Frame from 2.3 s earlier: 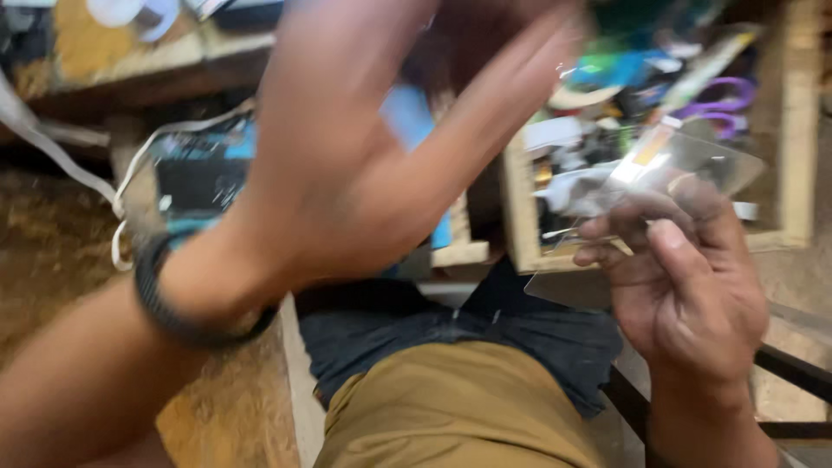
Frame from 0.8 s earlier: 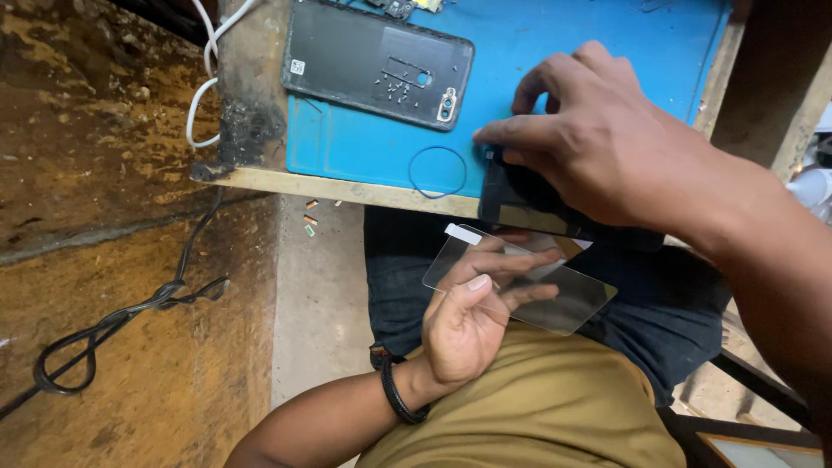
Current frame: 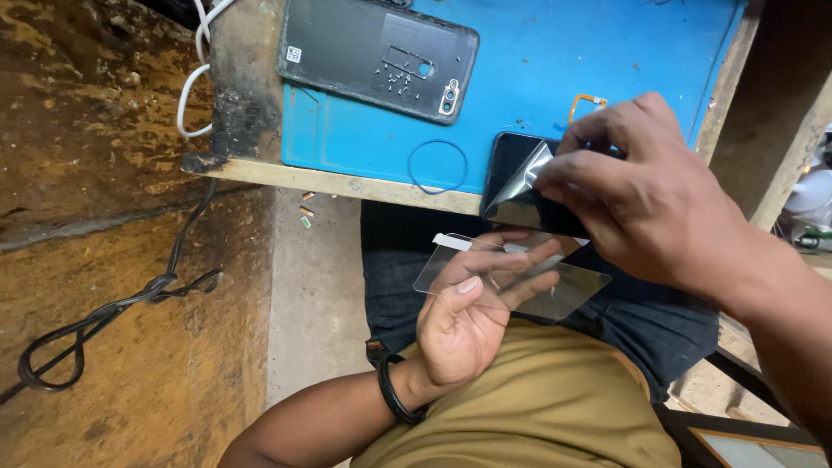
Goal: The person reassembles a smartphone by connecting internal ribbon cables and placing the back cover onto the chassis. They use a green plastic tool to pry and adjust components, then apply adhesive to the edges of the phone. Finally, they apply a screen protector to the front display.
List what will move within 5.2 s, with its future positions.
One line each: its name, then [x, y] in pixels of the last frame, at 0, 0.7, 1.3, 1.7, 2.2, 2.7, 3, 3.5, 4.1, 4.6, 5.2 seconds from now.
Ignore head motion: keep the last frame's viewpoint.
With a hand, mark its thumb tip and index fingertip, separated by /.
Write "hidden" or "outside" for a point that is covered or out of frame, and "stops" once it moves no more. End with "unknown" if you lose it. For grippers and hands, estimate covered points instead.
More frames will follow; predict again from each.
black smartphone: [553, 186] [577, 185] [586, 197] [580, 191] stops
clear glass screen protector: [511, 277] [514, 287] [539, 295] [547, 308] [700, 338] [676, 359] [688, 352] [820, 272] [591, 187] stops
clear plastic display film: [528, 189] [608, 205] [708, 221] [826, 157] stops
clear backing film with white tab: [511, 277] [514, 287] [539, 295] [547, 308] [700, 338] [669, 358] [661, 364] [631, 319] [446, 199] hidden hidden
left hand: [473, 281]/[521, 260] [468, 294]/[521, 268] [488, 303]/[535, 276] [497, 319]/[545, 300] [663, 358]/[679, 306] [595, 333]/[599, 324] [609, 334]/[629, 326] [499, 329]/[506, 330] [497, 233]/[480, 132] [505, 221]/[513, 119] [504, 218]/[520, 120]
right hand: [555, 197]/[547, 178] [672, 222]/[676, 203] [810, 227]/[811, 226] [816, 255]/outside [720, 390]/[763, 337] [697, 399]/[707, 342] [680, 396]/[693, 349] [759, 322]/[815, 283] [642, 237]/[677, 145] [636, 243]/[668, 142] [660, 252]/[697, 154]

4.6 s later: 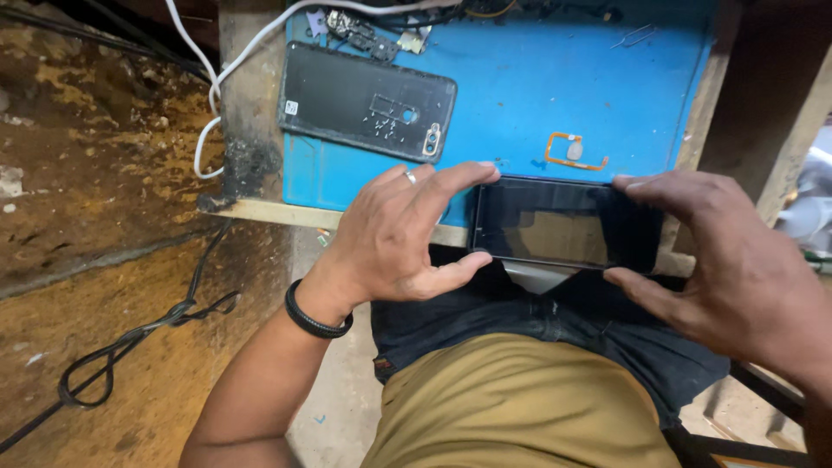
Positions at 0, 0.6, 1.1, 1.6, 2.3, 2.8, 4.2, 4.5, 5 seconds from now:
clear glass screen protector: [567, 224] [570, 224] [573, 226] [574, 226] [573, 222] [577, 223] [583, 222] [579, 221] [586, 223]
right hand: [615, 278]/[641, 186] [640, 287]/[671, 196] [645, 283]/[692, 201] [656, 286]/[706, 196] [657, 283]/[726, 187] [657, 285]/[727, 187] [655, 288]/[726, 188] [649, 288]/[720, 189] [648, 283]/[727, 184]

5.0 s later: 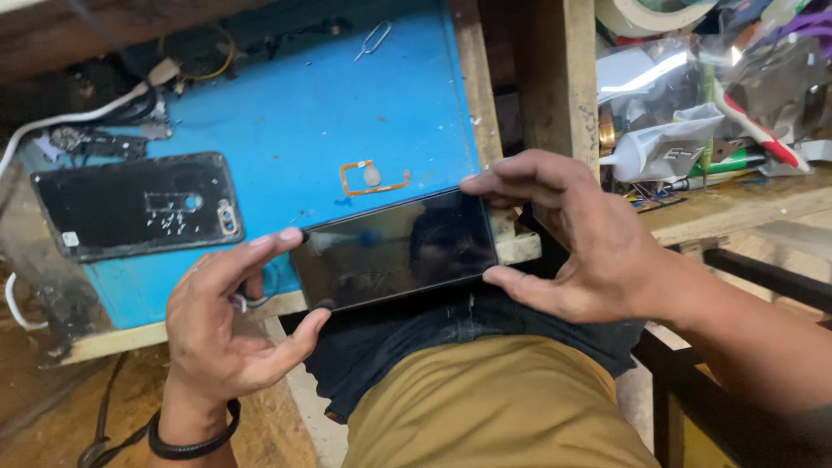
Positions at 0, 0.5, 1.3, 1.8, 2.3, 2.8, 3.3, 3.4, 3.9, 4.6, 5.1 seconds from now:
clear glass screen protector: [395, 251] [385, 246] [435, 253] [444, 242] [433, 246] [419, 246] [417, 252] [417, 254] [418, 253] [409, 253] [407, 245]
left hand: [324, 306]/[264, 238] [317, 306]/[251, 227] [311, 318]/[252, 252] [308, 322]/[245, 262] [321, 321]/[295, 290] [326, 315]/[301, 293] [326, 311]/[302, 288] [324, 311]/[301, 286] [325, 309]/[300, 284] [325, 309]/[285, 274] [306, 304]/[257, 277]
right hand: [492, 281]/[509, 162] [485, 266]/[498, 150] [512, 277]/[493, 181] [541, 273]/[507, 181] [519, 279]/[513, 177] [505, 277]/[513, 168] [501, 278]/[514, 164] [502, 278]/[513, 165] [503, 275]/[514, 160] [542, 235]/[572, 127] [562, 205]/[558, 133]

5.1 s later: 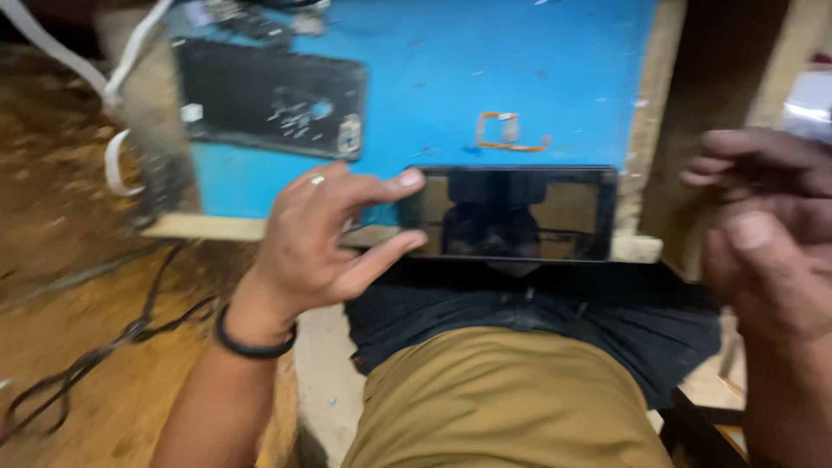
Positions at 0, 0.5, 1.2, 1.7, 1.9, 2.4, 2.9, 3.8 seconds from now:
black smartphone: [507, 213] [507, 213] [507, 213] [507, 213] [507, 213] [507, 213] [524, 218] [551, 291]
clear glass screen protector: [507, 213] [507, 213] [507, 213] [507, 213] [507, 213] [507, 213] [523, 213] [549, 287]
clear backing film with white tab: hidden hidden [369, 312] [480, 306] [531, 318] [710, 395] hidden hidden
left hand: [415, 237]/[393, 192] [389, 253]/[384, 227] [552, 338]/[509, 240] [663, 372]/[636, 270] [701, 420]/[693, 344] outside/[665, 460] [455, 283]/[466, 179] [510, 336]/[532, 281]
right hand: [735, 217]/[750, 144] [770, 214]/[746, 165] [823, 253]/[812, 188] outside/[826, 205] outside/[831, 209] [734, 365]/[724, 335] unknown

